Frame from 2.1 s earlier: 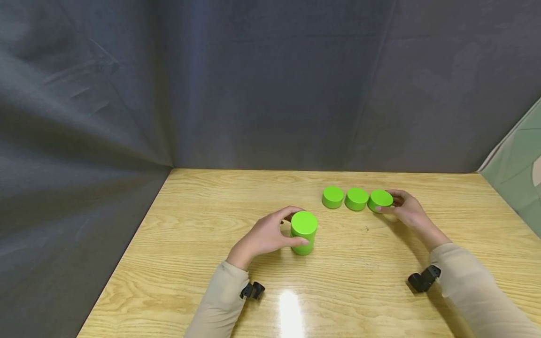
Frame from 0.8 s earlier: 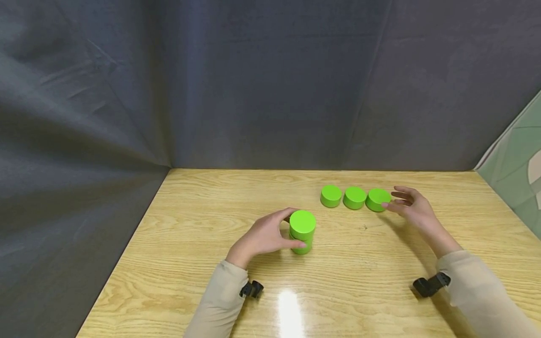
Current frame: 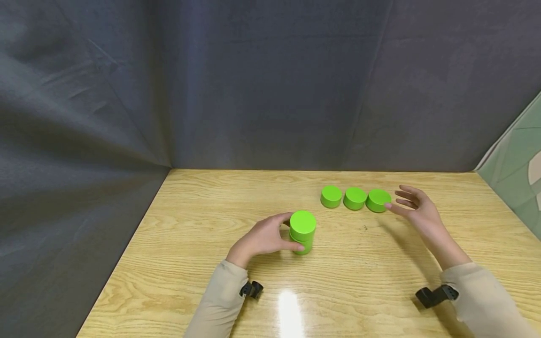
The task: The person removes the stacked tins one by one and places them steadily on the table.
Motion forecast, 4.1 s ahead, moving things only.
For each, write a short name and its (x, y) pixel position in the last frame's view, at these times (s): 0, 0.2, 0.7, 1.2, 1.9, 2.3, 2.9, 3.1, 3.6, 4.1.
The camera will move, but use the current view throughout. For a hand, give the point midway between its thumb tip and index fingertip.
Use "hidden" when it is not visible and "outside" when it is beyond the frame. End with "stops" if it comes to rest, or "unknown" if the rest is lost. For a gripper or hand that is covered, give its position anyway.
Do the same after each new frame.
right hand: (399, 195) (396, 196) (386, 197) (370, 204) (349, 214) (339, 218) (324, 221) (321, 222) (313, 223) (310, 223)

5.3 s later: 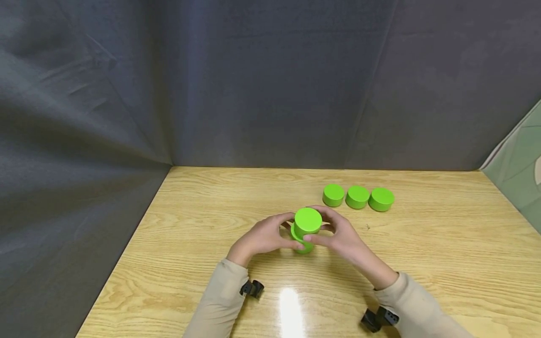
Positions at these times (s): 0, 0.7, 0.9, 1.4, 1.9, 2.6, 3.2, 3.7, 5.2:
round green tin: (308, 223) (324, 219) (329, 218) (344, 217) (358, 217) (377, 214) (391, 215) (405, 213) (421, 204)
right hand: (312, 222) (328, 218) (333, 217) (348, 217) (363, 216) (381, 214) (395, 215) (408, 214) (425, 204)

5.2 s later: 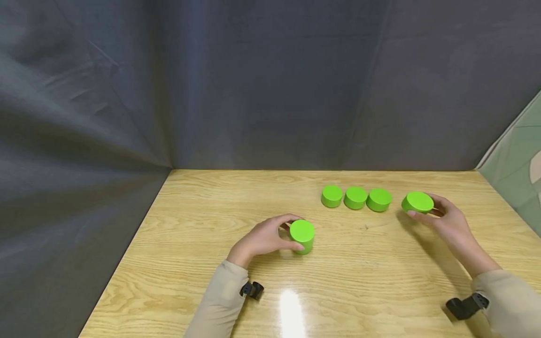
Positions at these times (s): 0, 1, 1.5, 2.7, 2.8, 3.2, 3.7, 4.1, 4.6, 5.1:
round green tin: (418, 204) (404, 200) stops
right hand: (422, 204) (410, 199) (408, 202) (413, 201) (415, 201) (419, 200) (408, 201) (394, 203) (375, 210) (357, 216)

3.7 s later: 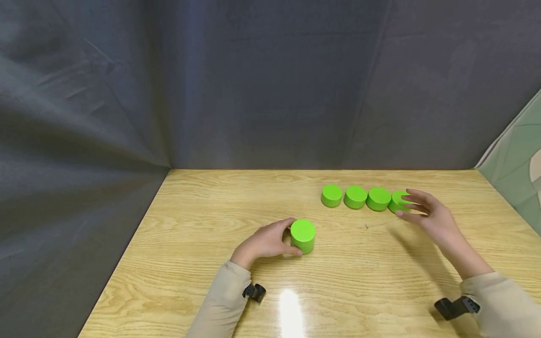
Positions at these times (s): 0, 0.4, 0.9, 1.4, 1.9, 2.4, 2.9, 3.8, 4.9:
round green tin: (303, 233) (303, 233) (303, 233) (303, 233) (303, 233) (303, 233) (303, 233) (304, 233) (316, 230)
right hand: (408, 200) (394, 203) (375, 210) (357, 216) (342, 221) (326, 225) (316, 227) (310, 232) (323, 228)

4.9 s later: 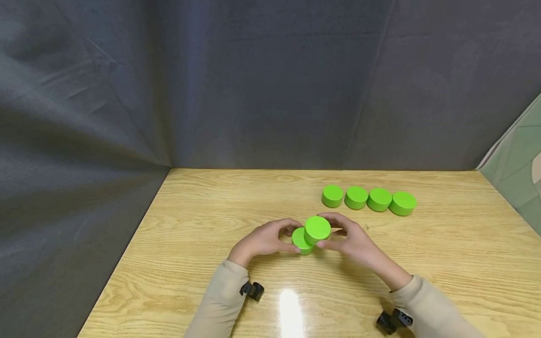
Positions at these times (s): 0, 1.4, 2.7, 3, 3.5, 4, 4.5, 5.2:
round green tin: (317, 230) (362, 219) (409, 209) (419, 208) (431, 207) (435, 208) (434, 208) (431, 209)
round green tin: (302, 242) (302, 242) (302, 242) (302, 242) (302, 242) (302, 242) (302, 242) (313, 241)
right hand: (324, 228) (370, 217) (415, 208) (425, 206) (437, 205) stops

